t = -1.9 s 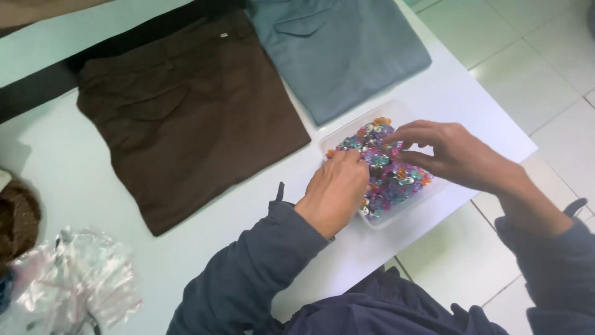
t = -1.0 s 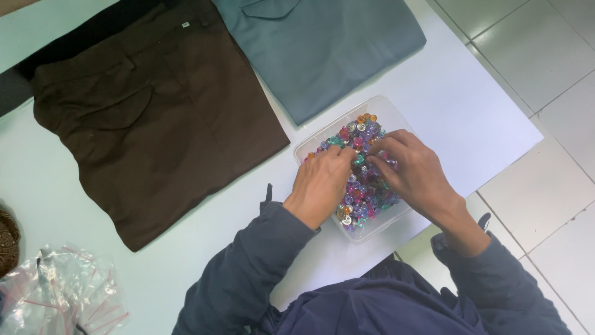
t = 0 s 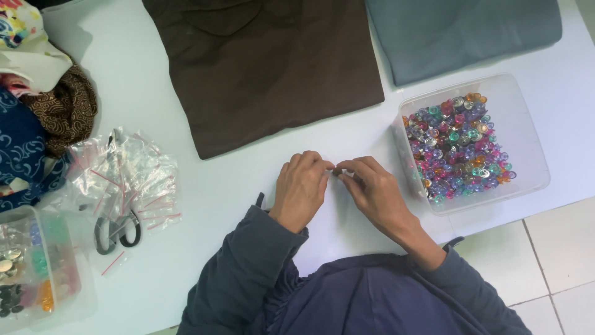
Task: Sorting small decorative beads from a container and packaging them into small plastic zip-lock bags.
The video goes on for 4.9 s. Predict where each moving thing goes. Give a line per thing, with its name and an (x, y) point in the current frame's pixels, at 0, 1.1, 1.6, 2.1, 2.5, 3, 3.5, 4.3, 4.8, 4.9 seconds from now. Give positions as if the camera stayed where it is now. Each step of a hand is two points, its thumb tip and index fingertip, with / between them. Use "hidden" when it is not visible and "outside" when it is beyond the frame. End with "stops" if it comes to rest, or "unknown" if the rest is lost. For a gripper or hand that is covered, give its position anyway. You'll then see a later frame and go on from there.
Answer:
dark brown bead: hidden hidden (441, 150) (341, 173) stops
dark brown bead: hidden hidden hidden hidden hidden hidden hidden hidden (457, 157) (443, 158)
left hand: (324, 177)/(328, 170) (444, 146)/(453, 138) (432, 161)/(437, 153) (328, 179)/(334, 160) (342, 178)/(346, 158) (436, 193)/(449, 187) (439, 152)/(459, 133) (445, 164)/(447, 163) (451, 159)/(451, 158) (434, 162)/(441, 160)
right hand: (343, 174)/(339, 166) (465, 151)/(468, 145) (454, 155)/(446, 145) (349, 175)/(340, 167) (356, 186)/(349, 175) (491, 186)/(496, 179) (497, 150)/(488, 132) (465, 167)/(460, 159) (465, 158)/(469, 155) (449, 162)/(453, 158)

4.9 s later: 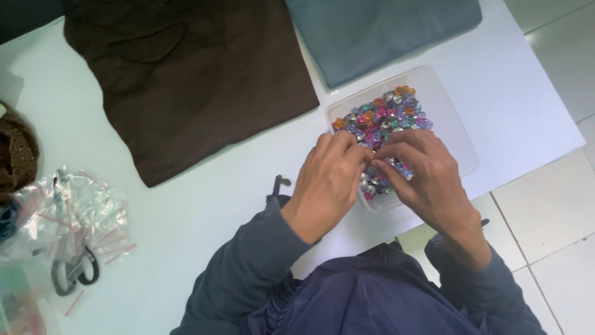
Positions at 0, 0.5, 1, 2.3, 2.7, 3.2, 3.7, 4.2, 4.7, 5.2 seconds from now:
dark brown bead: (372, 158) (285, 175) hidden hidden (281, 178) (281, 178) (281, 178) hidden hidden hidden
dark brown bead: hidden hidden hidden hidden hidden (368, 179) (280, 220) (278, 191) (273, 193) hidden
left hand: (356, 165)/(364, 162) (267, 179)/(279, 174) (304, 177)/(312, 172) (349, 164)/(350, 167) (353, 169)/(353, 169) (360, 183)/(360, 178) (281, 225)/(277, 224) (276, 200)/(274, 199) (340, 189)/(340, 185) (353, 170)/(349, 170)
right hand: (376, 162)/(379, 158) (288, 172)/(288, 172) (324, 203)/(320, 194) (393, 167)/(388, 165) (376, 169)/(376, 165) (372, 180)/(371, 173) (289, 221)/(279, 213) (289, 189)/(284, 181) (370, 173)/(366, 166) (383, 163)/(379, 162)

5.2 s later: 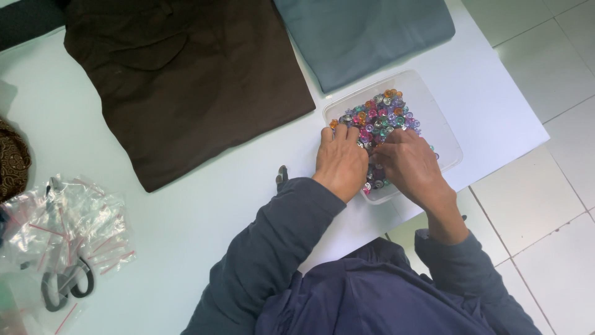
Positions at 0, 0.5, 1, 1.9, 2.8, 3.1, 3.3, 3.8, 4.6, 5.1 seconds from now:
dark brown bead: hidden hidden (349, 160) (284, 183) hidden hidden hidden hidden hidden hidden
left hand: (353, 165)/(349, 165) (359, 158)/(358, 155) (342, 163)/(340, 159) (279, 197)/(280, 174) (304, 175)/(308, 155) (366, 147)/(373, 124) (360, 142)/(359, 115) (356, 138)/(363, 132) (366, 125)/(368, 125) (363, 128)/(366, 126)
right hand: (380, 157)/(376, 157) (378, 150)/(379, 148) (352, 167)/(351, 155) (290, 185)/(289, 174) (323, 192)/(315, 180) (415, 122)/(396, 110) (400, 127)/(387, 110) (406, 139)/(393, 137) (388, 118)/(384, 118) (382, 121)/(383, 121)

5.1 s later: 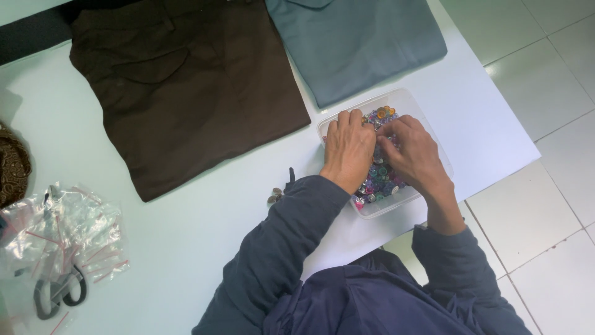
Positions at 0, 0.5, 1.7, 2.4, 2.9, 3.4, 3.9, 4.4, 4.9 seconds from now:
dark brown bead: hidden (317, 173) (278, 189) (271, 183) hidden hidden hidden hidden hidden
left hand: (360, 142)/(363, 140) (312, 175)/(309, 172) (271, 205)/(271, 189) (257, 186)/(256, 172) (368, 147)/(371, 139) (359, 168)/(364, 161) (371, 127)/(373, 131) (368, 131)/(369, 135) (348, 165)/(353, 165)
right hand: (379, 135)/(380, 135) (322, 173)/(322, 169) (289, 199)/(282, 181) (303, 212)/(290, 208) (413, 125)/(396, 110) (408, 159)/(377, 153) (398, 119)/(392, 114) (386, 129)/(383, 124) (360, 164)/(366, 166)

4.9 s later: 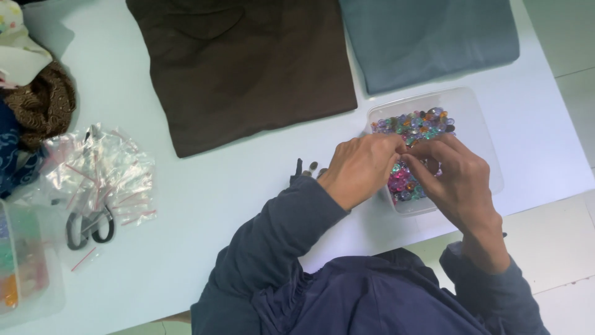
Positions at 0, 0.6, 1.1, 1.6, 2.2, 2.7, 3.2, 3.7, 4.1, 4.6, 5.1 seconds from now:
dark brown bead: (404, 152) (313, 174) hidden hidden hidden hidden hidden hidden hidden hidden hidden
dark brown bead: (450, 128) (450, 128) (450, 128) hidden hidden hidden (311, 187) (312, 177) hidden hidden hidden
left hand: (393, 155)/(398, 155) (304, 183)/(307, 163) (352, 160)/(357, 152) (439, 136)/(439, 130) (429, 139)/(432, 126) (434, 141)/(436, 130) (303, 185)/(314, 174) (301, 183)/(307, 164) (303, 183)/(307, 161) (299, 182)/(306, 158) (409, 142)/(417, 129)
right hand: (406, 156)/(412, 159) (322, 171)/(322, 169) (363, 204)/(357, 194) (457, 127)/(459, 125) (443, 133)/(449, 129) (447, 127)/(454, 130) (323, 189)/(323, 183) (326, 175)/(326, 170) (317, 182)/(318, 169) (318, 184)/(319, 169) (462, 135)/(448, 126)

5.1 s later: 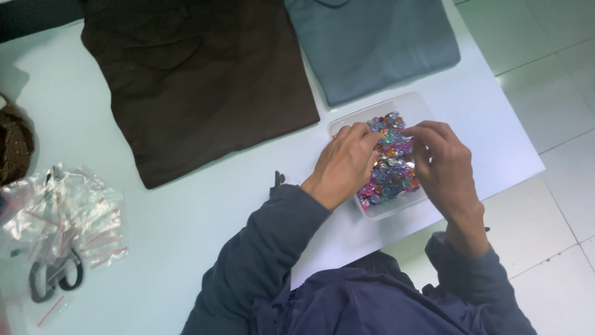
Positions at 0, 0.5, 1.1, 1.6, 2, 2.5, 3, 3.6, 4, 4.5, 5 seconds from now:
dark brown bead: hidden hidden (365, 165) (283, 190) hidden hidden hidden hidden hidden hidden hidden
dark brown bead: hidden hidden hidden hidden hidden hidden (398, 172) (293, 208) (279, 205) hidden hidden
left hand: (372, 152)/(378, 139) (388, 159)/(389, 156) (360, 169)/(354, 164) (270, 194)/(277, 181) (268, 199)/(283, 186) (379, 186)/(378, 183) (385, 178)/(389, 171) (280, 212)/(288, 203) (271, 215)/(277, 206) (78, 247)/(72, 236) (63, 248)/(45, 244)
right hand: (417, 140)/(404, 134) (412, 161)/(407, 155) (367, 167)/(366, 161) (292, 188)/(289, 185) (297, 197)/(292, 192) (401, 185)/(404, 180) (396, 177)/(402, 174) (302, 207)/(299, 203) (286, 201)/(282, 197) (106, 223)/(104, 217) (71, 232)/(53, 227)

